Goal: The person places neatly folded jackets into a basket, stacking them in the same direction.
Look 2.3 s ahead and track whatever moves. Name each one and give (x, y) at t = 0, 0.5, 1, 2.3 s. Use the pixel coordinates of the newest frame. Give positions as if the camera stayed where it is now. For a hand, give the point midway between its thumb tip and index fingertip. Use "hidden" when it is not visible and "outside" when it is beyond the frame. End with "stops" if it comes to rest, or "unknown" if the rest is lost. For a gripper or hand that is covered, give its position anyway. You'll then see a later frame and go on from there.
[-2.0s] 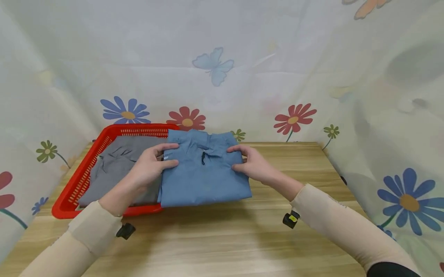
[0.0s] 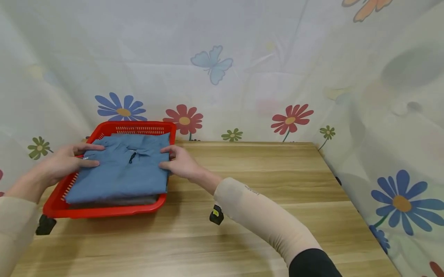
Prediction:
left hand: (103, 154) (98, 154) (99, 147) (158, 176)
right hand: (157, 158) (154, 172) (159, 170) (192, 177)

